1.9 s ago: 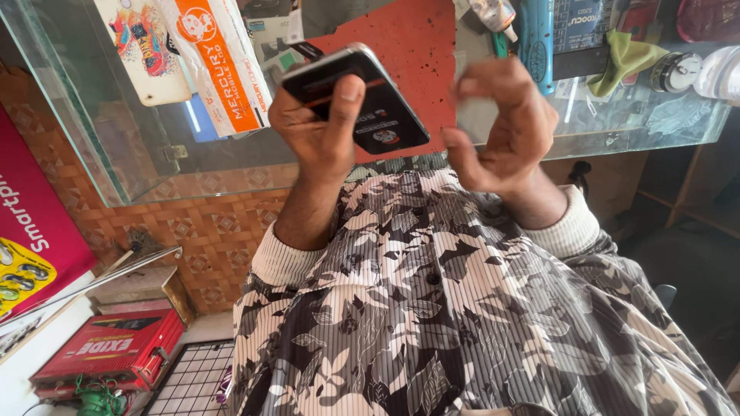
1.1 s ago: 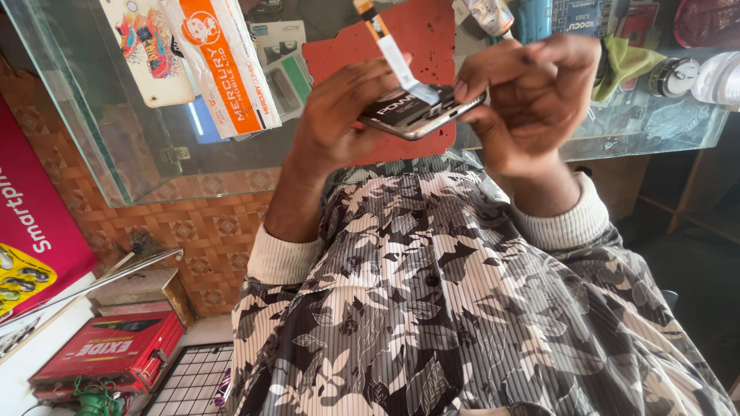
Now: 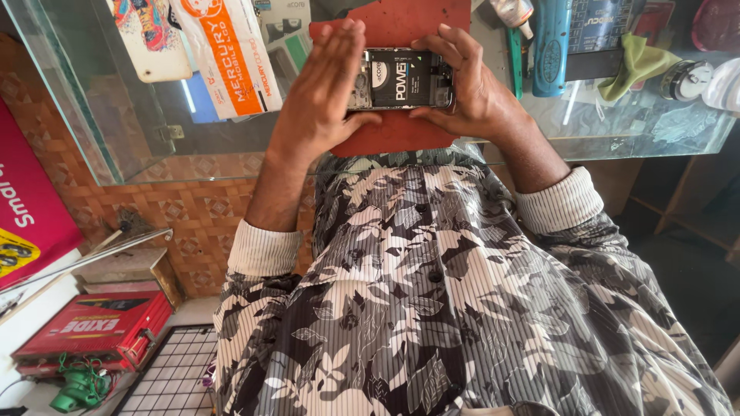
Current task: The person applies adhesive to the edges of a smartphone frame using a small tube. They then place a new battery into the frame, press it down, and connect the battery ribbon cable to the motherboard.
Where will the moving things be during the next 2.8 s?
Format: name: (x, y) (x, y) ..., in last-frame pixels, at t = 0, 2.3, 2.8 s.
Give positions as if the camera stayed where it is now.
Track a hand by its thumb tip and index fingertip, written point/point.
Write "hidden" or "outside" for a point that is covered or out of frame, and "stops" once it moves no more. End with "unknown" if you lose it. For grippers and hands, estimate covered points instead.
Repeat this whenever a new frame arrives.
opened smartphone frame with battery: (401, 79) (384, 83) (385, 83)
left hand: (382, 121)/(354, 39) (230, 46)/(204, 12) (229, 44)/(205, 19)

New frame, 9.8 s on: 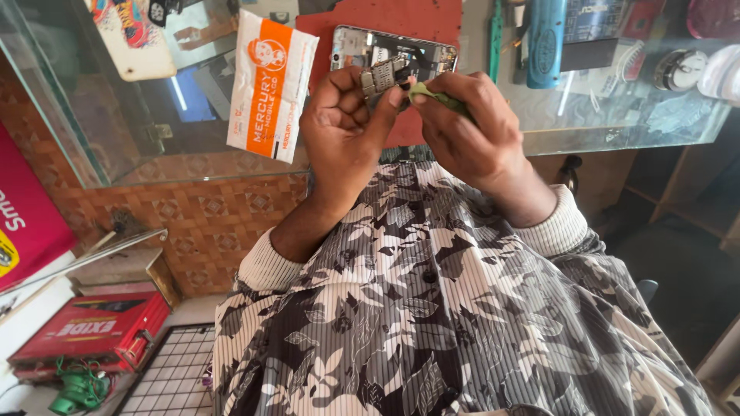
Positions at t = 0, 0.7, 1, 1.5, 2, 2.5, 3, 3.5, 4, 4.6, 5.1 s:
phone motherboard: (386, 77) (377, 79) (376, 79) (374, 78) (383, 80) (387, 82) (387, 82) (387, 81) (384, 81) (385, 80) (395, 99)
green cleaning cloth: (443, 99) (434, 101) (420, 84) (439, 110) (438, 110) (431, 106) (432, 106) (429, 106) (431, 102) (422, 111) (453, 140)
left hand: (393, 95)/(378, 74) (384, 98)/(372, 79) (384, 95)/(370, 76) (381, 97)/(367, 76) (389, 98)/(377, 79) (393, 100)/(376, 83) (392, 99)/(376, 85) (392, 99)/(375, 85) (391, 99)/(373, 84) (387, 95)/(373, 84) (398, 100)/(392, 98)
right hand: (432, 102)/(428, 92) (416, 95)/(414, 87) (419, 90)/(416, 84) (444, 84)/(442, 73) (427, 96)/(436, 88) (412, 94)/(425, 83) (412, 91)/(426, 84) (412, 93)/(425, 85) (418, 85)/(427, 78) (412, 90)/(419, 83) (448, 108)/(444, 107)

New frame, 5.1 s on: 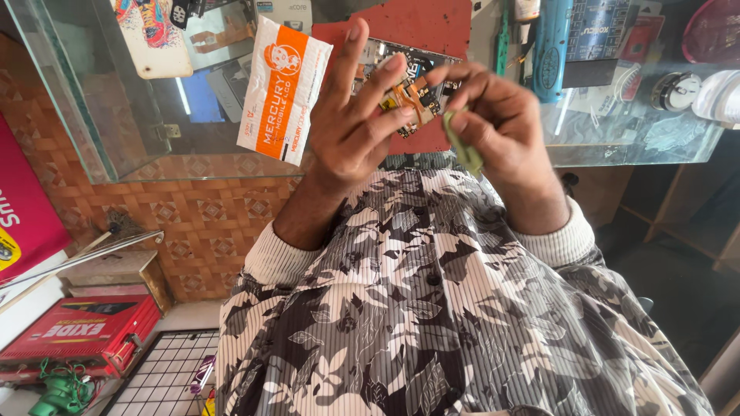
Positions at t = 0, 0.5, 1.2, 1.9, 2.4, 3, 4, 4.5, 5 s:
phone motherboard: (408, 101) (416, 89) (349, 71) (366, 75) (377, 26) (377, 58) (381, 38) (377, 58) (380, 72)
green cleaning cloth: (464, 143) (448, 129) (483, 86) (518, 43) stops
left hand: (411, 102)/(406, 99) (399, 98)/(407, 81) (340, 76)/(339, 62) (378, 96)/(370, 93) (405, 97)/(384, 64) (405, 111)/(399, 87) (363, 71)/(357, 54) (395, 114)/(395, 103) (373, 104)/(358, 95)
right hand: (458, 115)/(454, 113) (437, 108)/(438, 94) (499, 26)/(503, 26) (392, 80)/(393, 79) (410, 12)/(414, 8) (398, 21)/(399, 19) (409, 13)/(413, 23) (402, 26)/(405, 16) (399, 44)/(396, 33)

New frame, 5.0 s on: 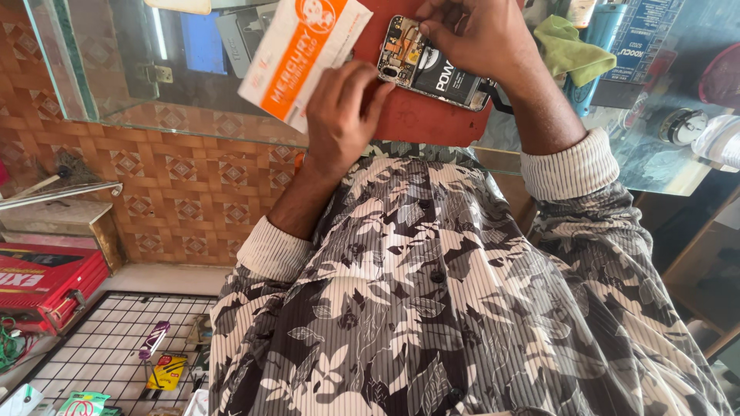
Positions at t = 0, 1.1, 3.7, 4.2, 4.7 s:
left hand: (391, 87)/(377, 74) (391, 82)/(380, 63) (406, 83)/(372, 58) (405, 79)/(379, 48) (405, 76)/(376, 46)

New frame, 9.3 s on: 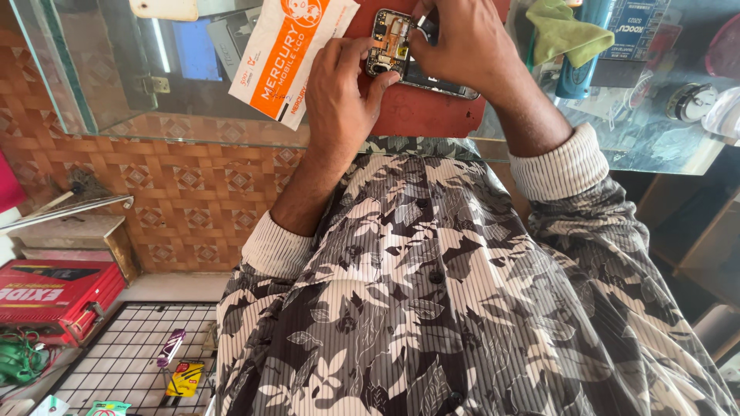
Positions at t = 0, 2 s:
right hand: (421, 36)/(429, 16) (404, 32)/(417, 17)

